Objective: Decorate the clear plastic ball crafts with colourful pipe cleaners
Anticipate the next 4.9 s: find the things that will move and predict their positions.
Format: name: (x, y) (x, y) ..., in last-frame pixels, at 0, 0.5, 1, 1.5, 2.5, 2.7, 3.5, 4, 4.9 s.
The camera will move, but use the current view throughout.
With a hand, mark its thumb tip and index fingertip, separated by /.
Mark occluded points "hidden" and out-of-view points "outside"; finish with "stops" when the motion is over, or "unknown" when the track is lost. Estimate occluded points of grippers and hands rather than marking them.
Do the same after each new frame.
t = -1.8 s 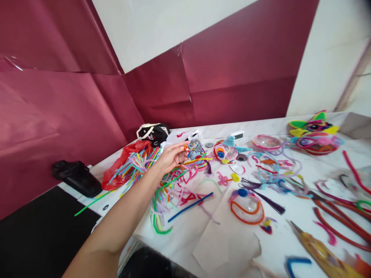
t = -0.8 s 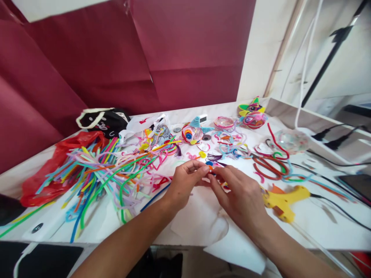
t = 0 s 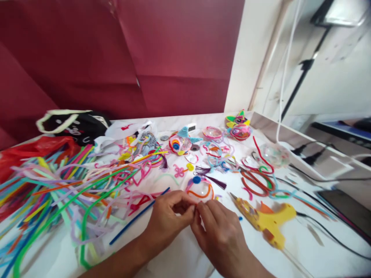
clear plastic ball craft with orange trim and blue and purple coils: (199, 189) (199, 189) (199, 189) (199, 189) (199, 189) (200, 189) (205, 193) (207, 196) (205, 190)
small orange pipe cleaner coil: hidden (195, 211) (177, 176) hidden hidden hidden (167, 185) stops
left hand: (196, 208)/(198, 208) (195, 210)/(198, 211) (175, 176)/(178, 174) (168, 174)/(169, 170) (197, 187)/(191, 173) (204, 201)/(193, 177) (209, 210)/(201, 184) (209, 213)/(204, 186) (208, 207)/(199, 180)
right hand: (197, 209)/(194, 215) (201, 212)/(198, 216) (212, 228)/(216, 241) unknown

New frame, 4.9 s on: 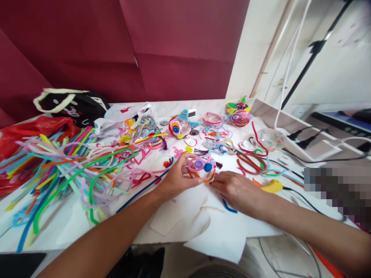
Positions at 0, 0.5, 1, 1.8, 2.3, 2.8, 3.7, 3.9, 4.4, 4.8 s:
clear plastic ball craft with orange trim and blue and purple coils: (201, 167) (197, 161) stops
yellow hot glue gun: (268, 187) (268, 187) (250, 193) (260, 184) (231, 183) (221, 178) (219, 180) (219, 179) (219, 179) (217, 177)
left hand: (204, 182)/(196, 159) (194, 161)/(190, 155) (188, 155)/(189, 157) (187, 155)/(190, 158) (191, 159)/(193, 162) (196, 162)/(193, 166) (197, 164)/(194, 167) stops
right hand: (217, 189)/(210, 191) (263, 192)/(253, 184) (266, 198)/(251, 186) (265, 188)/(253, 176) (241, 189)/(231, 179) (239, 190)/(232, 179) (235, 187)/(231, 181) stops

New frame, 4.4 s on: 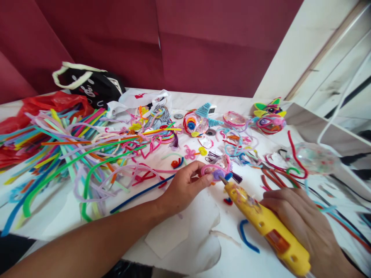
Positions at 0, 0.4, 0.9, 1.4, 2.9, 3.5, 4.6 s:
yellow hot glue gun: (266, 225) (268, 226) (268, 225) (267, 226) (265, 226) (261, 217) (277, 246)
left hand: (214, 177)/(209, 177) (214, 176)/(208, 176) (215, 176)/(209, 176) (215, 177)/(210, 177) (213, 176)/(208, 176) (213, 173)/(209, 175) (211, 169)/(209, 168)
right hand: (269, 219)/(260, 211) (273, 222)/(262, 210) (271, 223)/(261, 210) (270, 226)/(262, 211) (273, 229)/(260, 207) (270, 215)/(260, 200) (296, 223)/(278, 208)

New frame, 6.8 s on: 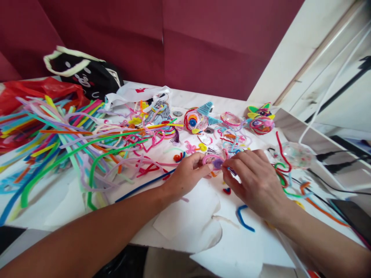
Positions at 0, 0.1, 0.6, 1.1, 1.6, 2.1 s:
right hand: (225, 168)/(225, 170) (224, 168)/(225, 170) (224, 167)/(225, 172) (224, 166)/(228, 174) (224, 164)/(226, 169) (231, 164)/(232, 167)

